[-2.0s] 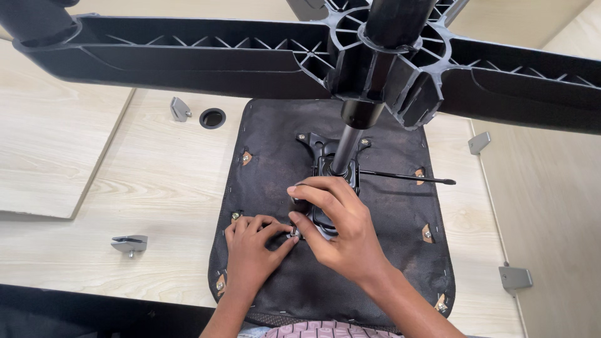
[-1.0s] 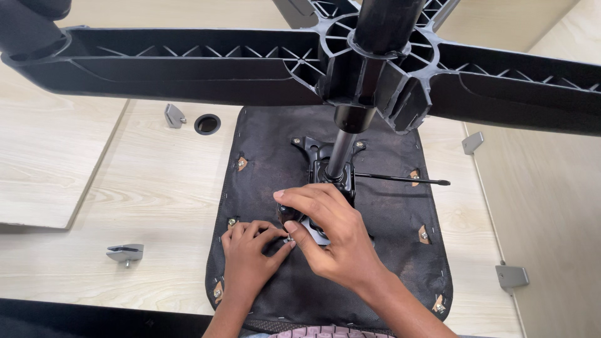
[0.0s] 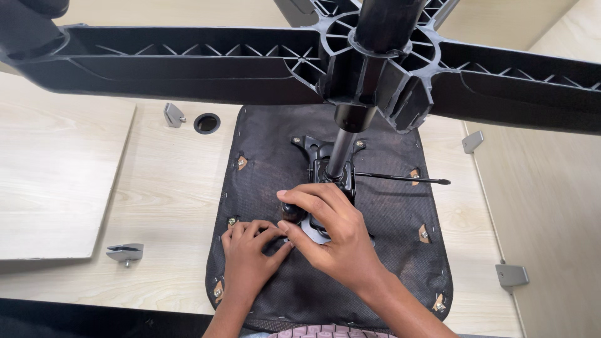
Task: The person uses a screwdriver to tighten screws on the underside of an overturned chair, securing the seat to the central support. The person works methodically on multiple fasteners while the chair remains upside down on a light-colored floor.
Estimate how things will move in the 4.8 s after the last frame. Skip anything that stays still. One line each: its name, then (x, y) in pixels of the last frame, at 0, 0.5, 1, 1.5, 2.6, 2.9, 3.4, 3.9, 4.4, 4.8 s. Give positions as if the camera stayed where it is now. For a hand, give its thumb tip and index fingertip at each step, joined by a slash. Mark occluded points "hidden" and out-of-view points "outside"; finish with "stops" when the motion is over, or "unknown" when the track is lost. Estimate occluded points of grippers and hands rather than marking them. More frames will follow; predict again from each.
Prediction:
right hand: (282, 227)/(282, 196) (283, 225)/(278, 195) (283, 227)/(269, 201) (275, 231)/(267, 202) (277, 231)/(269, 200) (282, 227)/(266, 204) (274, 231)/(272, 203) (276, 230)/(271, 205) (279, 229)/(267, 199) (284, 226)/(269, 192)

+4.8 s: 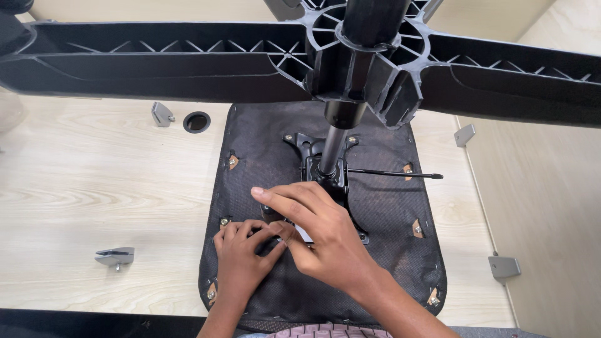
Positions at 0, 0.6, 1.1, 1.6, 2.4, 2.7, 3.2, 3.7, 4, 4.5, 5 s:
black-handled screwdriver: (271, 212) (273, 212) (280, 210) (285, 213) (283, 223) (286, 219) (289, 217) (288, 211) stops
right hand: (276, 226)/(259, 192) (280, 225)/(261, 195) (278, 223)/(266, 200) (275, 231)/(274, 197) (280, 241)/(265, 210) (290, 236)/(268, 206) (289, 230)/(271, 205) (286, 232)/(271, 208) (287, 230)/(274, 200) (288, 227)/(275, 197) (289, 231)/(271, 204)

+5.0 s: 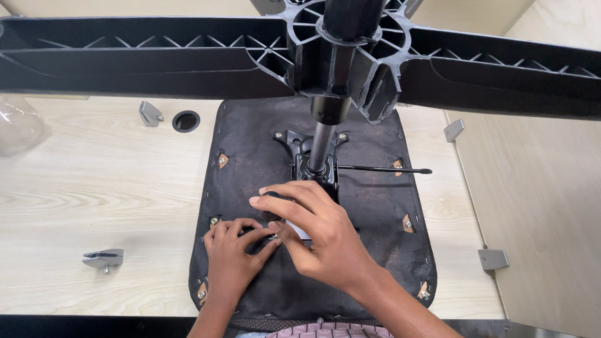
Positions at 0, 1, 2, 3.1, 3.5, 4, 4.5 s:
black-handled screwdriver: (272, 210) (295, 211) (358, 193) (412, 168) (381, 141) (380, 133) (380, 133)
small metal screw: (276, 236) (278, 233) (299, 242) stops
left hand: (276, 243)/(269, 234) (279, 242)/(274, 231) (298, 255)/(298, 233) (317, 203)/(293, 167) stops
right hand: (275, 229)/(256, 203) (279, 221)/(281, 198) (356, 158)/(355, 152) (421, 156)/(427, 160) (373, 135)/(387, 132) (372, 128)/(381, 129) (371, 127)/(380, 130)

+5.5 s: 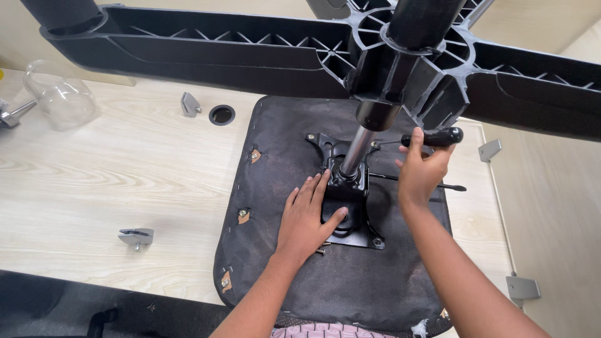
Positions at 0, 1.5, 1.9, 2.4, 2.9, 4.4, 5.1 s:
black-handled screwdriver: (422, 139) (398, 128) (397, 125) (398, 122) (396, 124) (397, 129) (397, 130)
right hand: (418, 131)/(432, 130) (402, 115)/(411, 116) (404, 113)/(411, 116) (409, 109)/(414, 109) (403, 112)/(397, 122) (404, 119)/(410, 116) (402, 118)/(414, 118)

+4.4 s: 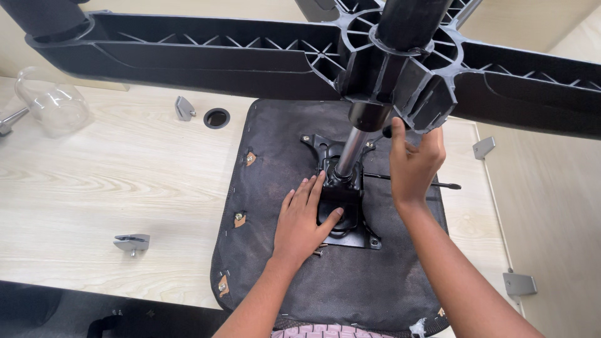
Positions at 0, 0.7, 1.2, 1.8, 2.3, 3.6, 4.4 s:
right hand: (398, 119)/(403, 116) (395, 119)/(407, 118) (402, 117)/(406, 118) (408, 122)/(424, 109) (402, 117)/(407, 117) (403, 119)/(408, 115) (403, 118)/(412, 109)

